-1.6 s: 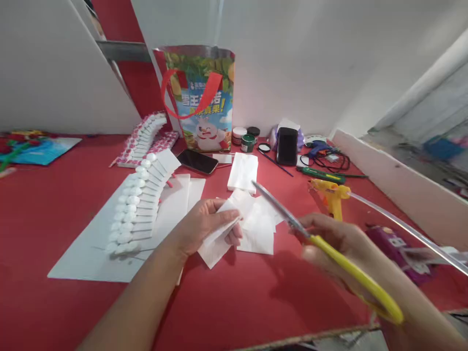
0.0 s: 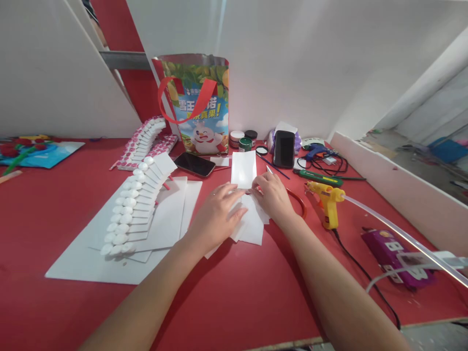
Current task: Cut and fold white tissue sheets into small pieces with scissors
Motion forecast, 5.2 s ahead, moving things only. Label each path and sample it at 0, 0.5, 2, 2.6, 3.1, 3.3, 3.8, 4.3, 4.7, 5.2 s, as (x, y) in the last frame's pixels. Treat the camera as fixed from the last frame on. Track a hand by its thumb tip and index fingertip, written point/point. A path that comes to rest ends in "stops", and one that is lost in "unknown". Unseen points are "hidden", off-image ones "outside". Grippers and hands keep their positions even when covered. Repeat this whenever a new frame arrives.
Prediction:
white tissue sheet: (244, 170) (247, 169) (238, 194) (233, 183) (236, 188) (237, 189) (237, 205) (243, 205) (239, 202) (236, 200)
left hand: (244, 207)/(246, 193) (236, 210)/(243, 206) unknown
right hand: (254, 188)/(252, 189) (264, 175)/(265, 180) (258, 183)/(261, 161) (256, 187)/(255, 180) (259, 189)/(257, 181) (260, 188)/(258, 182) (264, 181)/(265, 188) (259, 192)/(261, 192) (250, 196)/(253, 172) (248, 196)/(253, 192)

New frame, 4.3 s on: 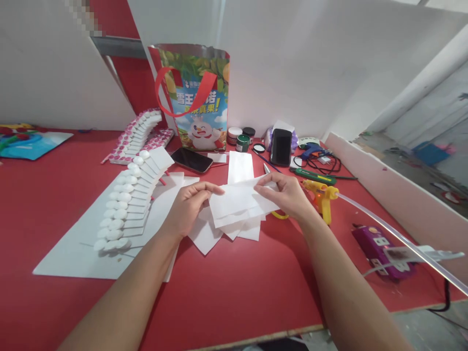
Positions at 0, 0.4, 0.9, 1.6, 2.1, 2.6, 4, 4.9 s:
yellow-handled scissors: (278, 199) (278, 199) (278, 199) (278, 199) (278, 199) (278, 199) (278, 199) (284, 187)
white tissue sheet: (241, 201) (237, 198) (235, 196) (240, 200) (241, 209) (233, 222) (238, 206) (210, 172)
left hand: (214, 189)/(221, 192) (228, 195)/(210, 189) (226, 195)/(225, 192) (224, 200)/(227, 195) (208, 213)/(220, 209) (242, 225)/(237, 237) (239, 208)/(235, 227) (216, 179)/(217, 189)
right hand: (256, 188)/(258, 189) (248, 192)/(251, 169) (246, 193)/(251, 189) (258, 193)/(255, 191) (264, 207)/(261, 203) (254, 212)/(247, 207) (256, 181)/(263, 187) (274, 194)/(278, 182)

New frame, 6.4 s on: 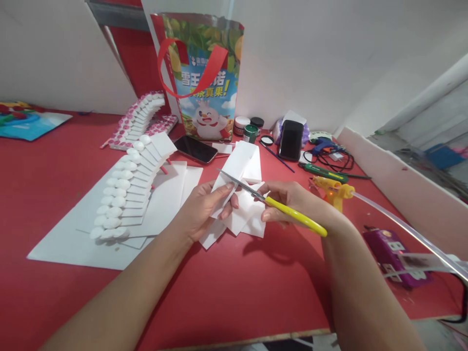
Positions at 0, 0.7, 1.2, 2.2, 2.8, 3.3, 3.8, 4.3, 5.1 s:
yellow-handled scissors: (269, 201) (280, 199) (289, 185) (287, 191) (294, 191) stops
white tissue sheet: (231, 175) (224, 190) (236, 206) (238, 209) (238, 209) hidden hidden hidden hidden
small folded white tissue piece: hidden hidden (232, 163) (232, 163) (240, 192) (241, 196) hidden hidden hidden
white tissue sheet: (250, 162) (250, 162) (250, 162) (250, 162) (250, 162) (250, 162) (250, 162) (259, 153) (255, 202)
left hand: (238, 183)/(237, 195) (237, 183)/(239, 196) (228, 179)/(228, 169) (236, 185)/(227, 174) (254, 207)/(238, 221) (240, 205)/(239, 204) (240, 205)/(238, 203) (244, 206)/(240, 197) (232, 183)/(237, 178)
right hand: (256, 219)/(257, 204) (267, 211)/(268, 202) (281, 182)/(288, 180) (289, 191)/(290, 191) (252, 183)/(244, 175) (259, 183)/(252, 180) (262, 181)/(258, 181) (274, 165)/(277, 169) (269, 171)/(278, 155)

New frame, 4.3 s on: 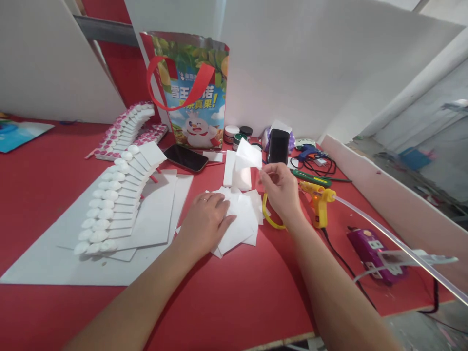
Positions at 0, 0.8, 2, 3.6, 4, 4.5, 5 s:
white tissue sheet: (246, 161) (242, 209) (241, 195) (221, 186) (224, 181) (226, 183) (228, 197)
left hand: (234, 213)/(231, 204) (220, 192)/(225, 186) (253, 236)/(229, 173) (203, 182)/(191, 159) (210, 188)/(211, 174) (208, 187)/(214, 181) (203, 183)/(199, 189)
right hand: (261, 172)/(264, 176) (255, 179)/(263, 164) (251, 181)/(262, 178) (248, 186)/(247, 179) (252, 184)/(250, 177) (253, 184)/(251, 180) (258, 177)/(261, 180)

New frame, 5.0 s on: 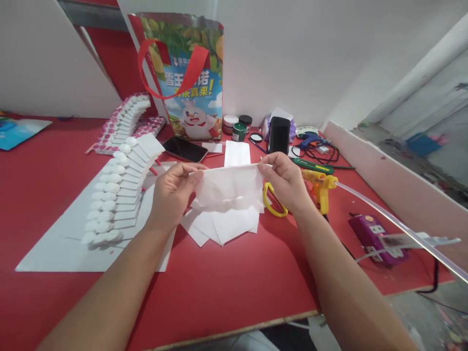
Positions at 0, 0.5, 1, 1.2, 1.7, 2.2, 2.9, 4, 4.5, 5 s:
yellow-handled scissors: (273, 194) (273, 194) (273, 194) (273, 194) (273, 194) (273, 194) (273, 194) (273, 188) (279, 176) (262, 194)
white tissue sheet: (229, 186) (231, 185) (230, 183) (230, 184) (234, 186) (239, 191) (239, 198) (223, 180) (214, 170) (211, 164)
left hand: (203, 172)/(199, 178) (202, 177)/(208, 173) (218, 184)/(205, 169) (222, 188)/(213, 177) (221, 189)/(219, 182) (217, 198)/(220, 194) (230, 215)/(235, 199) (228, 188)/(224, 199) (220, 177)/(220, 186) (217, 174)/(219, 183)
right hand: (258, 165)/(261, 168) (259, 174)/(254, 176) (245, 181)/(252, 157) (247, 182)/(248, 171) (254, 183)/(252, 178) (266, 180)/(264, 183) (252, 186)/(253, 176) (275, 191)/(279, 186) (271, 185)/(275, 174) (255, 213)/(252, 195)

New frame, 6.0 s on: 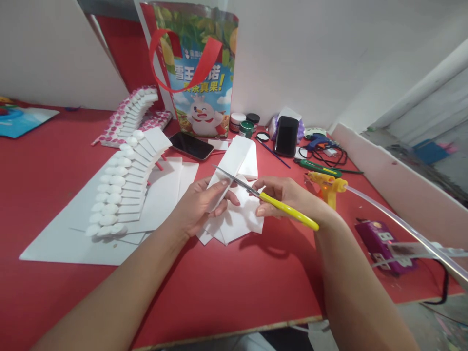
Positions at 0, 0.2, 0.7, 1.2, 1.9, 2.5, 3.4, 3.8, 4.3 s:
yellow-handled scissors: (263, 197) (263, 197) (267, 198) (281, 184) (278, 199) (278, 199) (278, 199) (278, 199) hidden
white tissue sheet: (228, 171) (228, 172) (219, 192) (218, 189) (236, 199) (236, 199) hidden hidden hidden
white tissue sheet: hidden hidden (244, 158) (244, 158) (244, 158) (243, 156) (235, 163) (231, 175) (251, 186)
left hand: (235, 179)/(238, 187) (234, 179)/(238, 187) (235, 181)/(239, 189) (229, 176)/(231, 174) (221, 181)/(227, 173) (214, 178)/(223, 174) (230, 173)/(214, 147) (237, 189)/(233, 159) (237, 196)/(237, 161)
right hand: (252, 213)/(254, 199) (252, 213)/(255, 199) (254, 214)/(260, 201) (268, 181)/(278, 179) (247, 165)/(254, 164) (245, 170)/(249, 166) (249, 185)/(251, 185) (256, 168)/(239, 178) (264, 165)/(242, 172)

